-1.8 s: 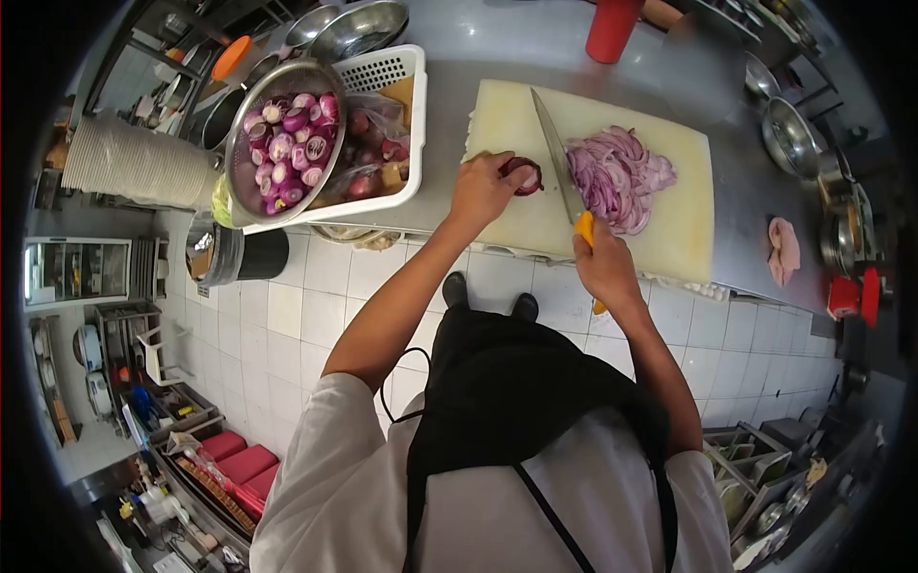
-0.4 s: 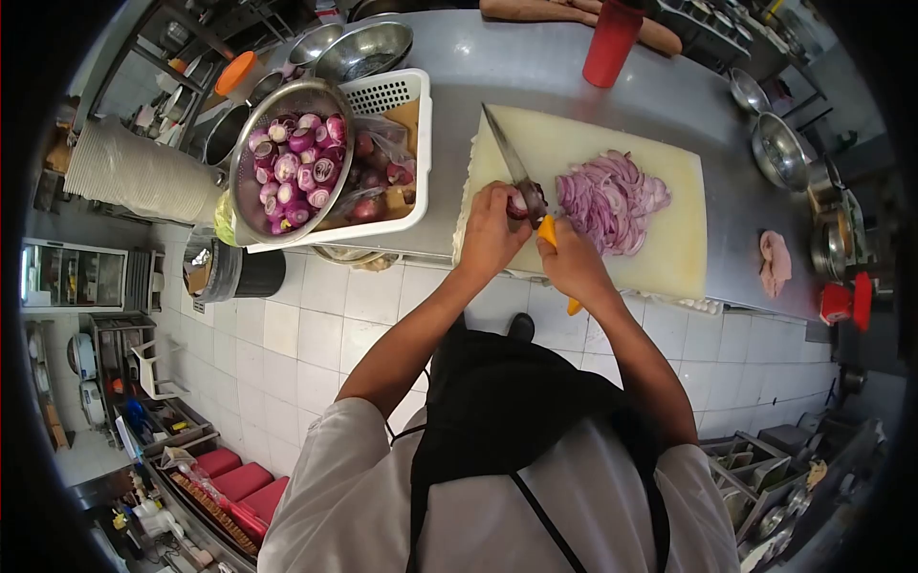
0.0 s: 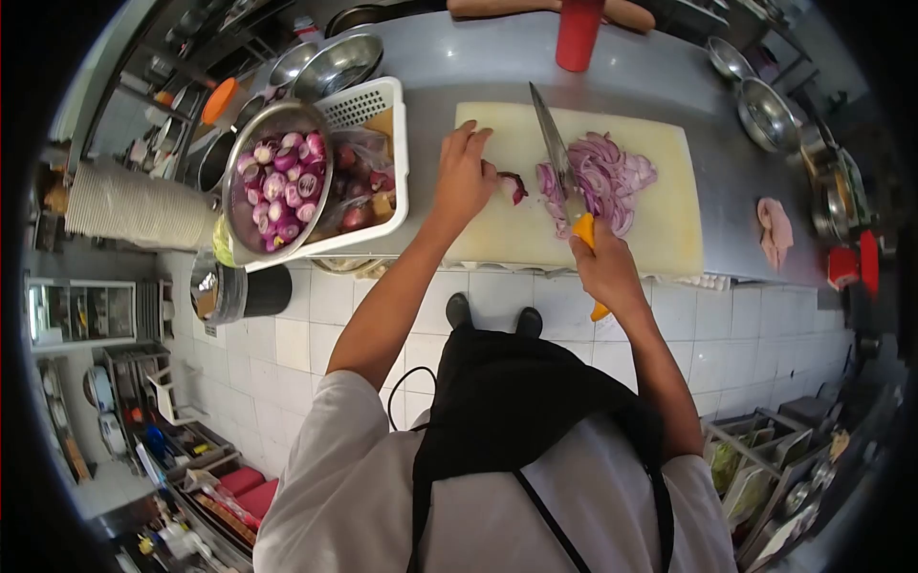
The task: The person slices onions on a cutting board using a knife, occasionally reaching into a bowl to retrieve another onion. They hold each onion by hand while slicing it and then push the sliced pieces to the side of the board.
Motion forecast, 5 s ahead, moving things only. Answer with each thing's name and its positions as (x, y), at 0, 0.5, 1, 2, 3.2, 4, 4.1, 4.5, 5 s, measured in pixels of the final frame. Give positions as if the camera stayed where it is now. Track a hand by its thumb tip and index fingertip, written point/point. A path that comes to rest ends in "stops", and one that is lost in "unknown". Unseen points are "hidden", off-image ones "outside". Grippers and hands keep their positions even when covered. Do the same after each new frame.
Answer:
knife with yellow handle: (572, 198) (556, 215) (553, 221) (546, 206) (544, 205) (540, 209) (540, 204) (538, 196) (533, 193)
peeled red onion: (512, 186) (494, 199) (518, 197) stops
left hand: (490, 160)/(489, 132) (500, 209)/(495, 192) (518, 205)/(519, 186) stops
right hand: (575, 236)/(589, 235) (561, 251)/(574, 245) (563, 252)/(575, 244) (553, 240)/(566, 238) (550, 234)/(564, 227) (547, 238)/(562, 229) (543, 239)/(556, 227) (546, 228)/(560, 219) (537, 227)/(550, 214)

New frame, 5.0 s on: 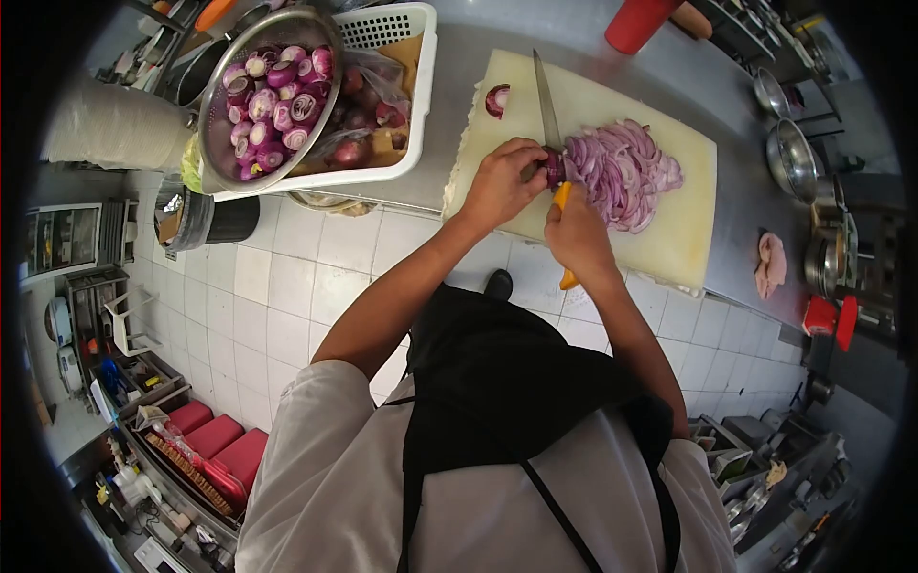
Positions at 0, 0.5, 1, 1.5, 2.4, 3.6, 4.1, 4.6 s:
knife with yellow handle: (558, 166) (569, 184) (569, 169) (564, 180) (575, 189) (566, 167) (558, 170) (570, 188)
right hand: (556, 203)/(571, 192) (573, 222)/(583, 213) (572, 206)/(580, 197) (565, 215)/(578, 205) (578, 224)/(585, 217) (568, 206)/(578, 199) (552, 208)/(568, 198) (573, 227)/(582, 216)

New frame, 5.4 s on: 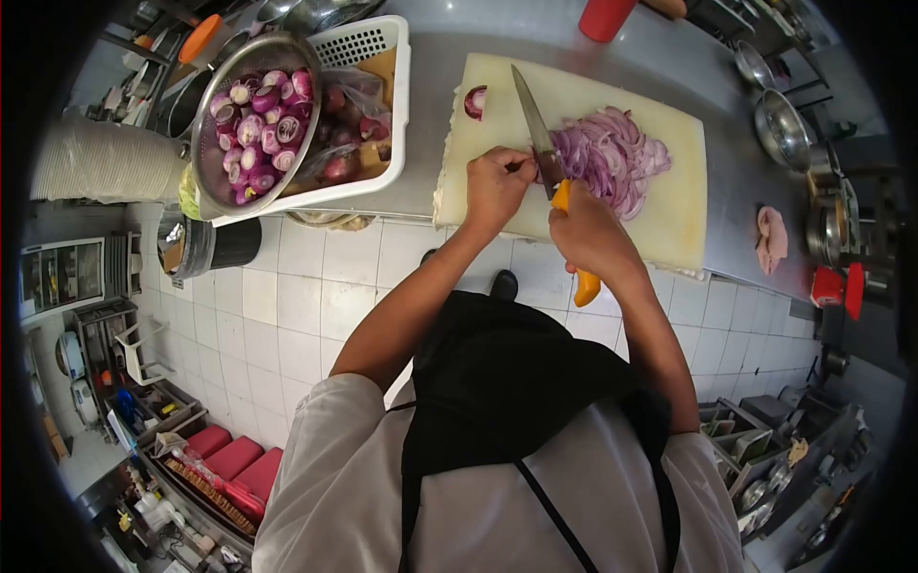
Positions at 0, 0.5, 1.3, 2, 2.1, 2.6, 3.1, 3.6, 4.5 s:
knife with yellow handle: (554, 178) (544, 171) (555, 155) (549, 173) (547, 172) (548, 182) (547, 172) (546, 170) (570, 173)
red onion half: (475, 102) (475, 102) (475, 102) (509, 151) (507, 150) (516, 158) stops
left hand: (531, 164)/(530, 159) (530, 165)/(530, 160) (501, 127)/(496, 110) (516, 154)/(510, 129) (514, 156)/(507, 133) (518, 167)/(515, 145) stops
right hand: (559, 213)/(565, 207) (544, 210)/(558, 199) (553, 193)/(568, 184) (554, 211)/(567, 205) (552, 208)/(565, 203) (549, 213)/(563, 204) (550, 204)/(563, 195) (551, 202)/(563, 195) (569, 209)/(584, 200)

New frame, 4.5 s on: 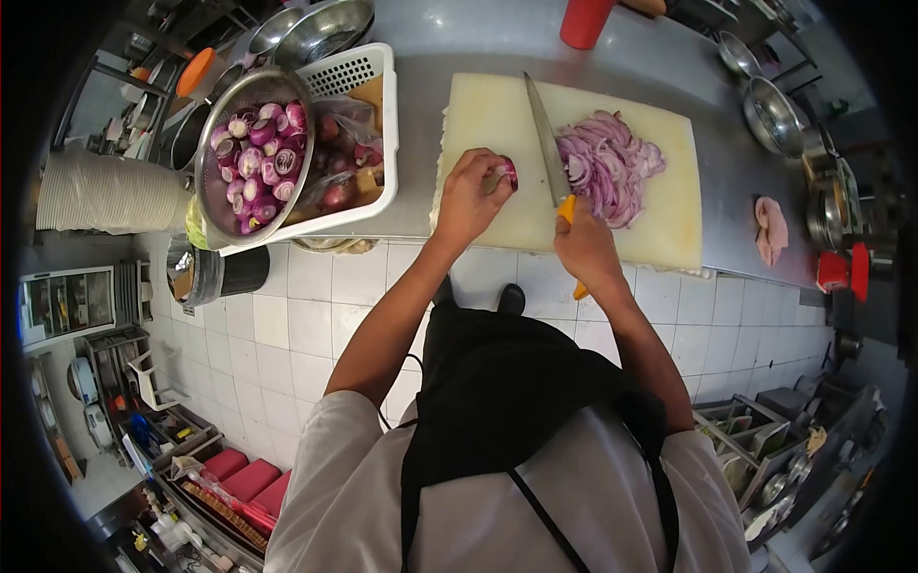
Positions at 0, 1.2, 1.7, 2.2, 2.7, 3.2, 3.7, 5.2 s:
knife with yellow handle: (561, 185) (553, 192) (536, 168) (548, 190) (543, 176) (533, 161) (544, 186) (556, 193)
red onion half: (505, 173) (519, 169) (524, 169) (521, 171) (519, 168) (524, 165) (520, 170) (529, 179)
left hand: (506, 176)/(503, 161) (523, 171)/(521, 158) (523, 171)/(520, 157) (518, 165)/(516, 157) (518, 167)/(515, 157) (515, 165)/(512, 155) (518, 167)/(517, 156) (528, 171)/(529, 175)
right hand: (562, 220)/(577, 210) (560, 220)/(568, 210) (537, 203)/(551, 187) (554, 224)/(567, 214) (551, 205)/(560, 197) (535, 192)/(546, 182) (550, 218)/(562, 211) (561, 222)/(569, 217)

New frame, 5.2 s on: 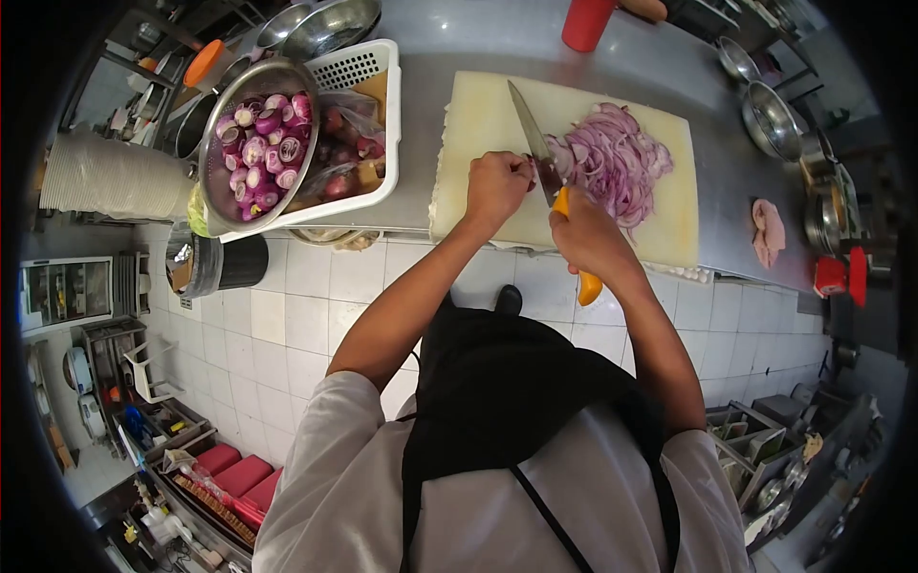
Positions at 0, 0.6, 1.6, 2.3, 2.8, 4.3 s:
knife with yellow handle: (552, 186) (540, 174) (546, 181) (550, 190) (536, 162) (542, 159)
right hand: (557, 214)/(565, 210) (542, 205)/(555, 195) (553, 216)/(563, 205) (554, 223)/(565, 215) (540, 206)/(552, 195) (542, 188)/(553, 185)

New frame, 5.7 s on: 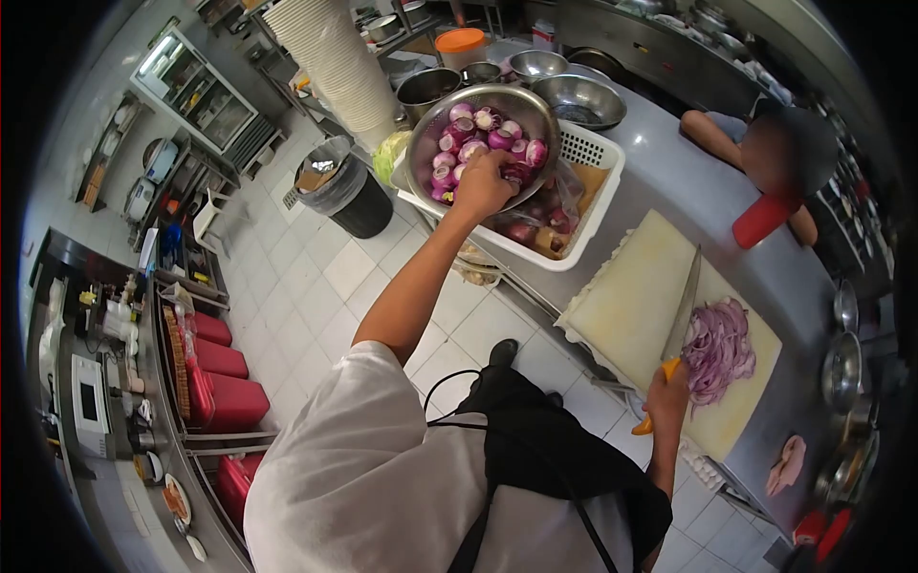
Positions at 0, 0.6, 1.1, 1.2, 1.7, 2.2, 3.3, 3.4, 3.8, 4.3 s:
knife with yellow handle: (674, 344) (674, 344) (666, 333) (663, 333) (658, 330) (655, 324) (685, 353) (673, 351) (670, 361) (671, 347)
peeled red onion: (514, 173) (648, 316) (651, 316) (650, 316) (652, 314) (651, 315) (661, 306) (643, 305) (640, 315) (658, 321)
left hand: (511, 188)/(511, 159) (648, 318)/(658, 302) (642, 315)/(644, 300) (643, 317)/(645, 302) (643, 317)/(645, 302) (645, 327)/(652, 299) (664, 315)/(667, 300) (652, 312)/(646, 303) (636, 323)/(648, 304) (655, 327)/(661, 313)
right hand: (662, 371)/(669, 368) (660, 370)/(671, 364) (656, 364)/(668, 362) (653, 362)/(666, 361) (647, 364)/(662, 360) (644, 355)/(655, 353) (667, 377)/(672, 380) (656, 376)/(661, 379) (656, 385)/(666, 385) (660, 368)/(668, 371)

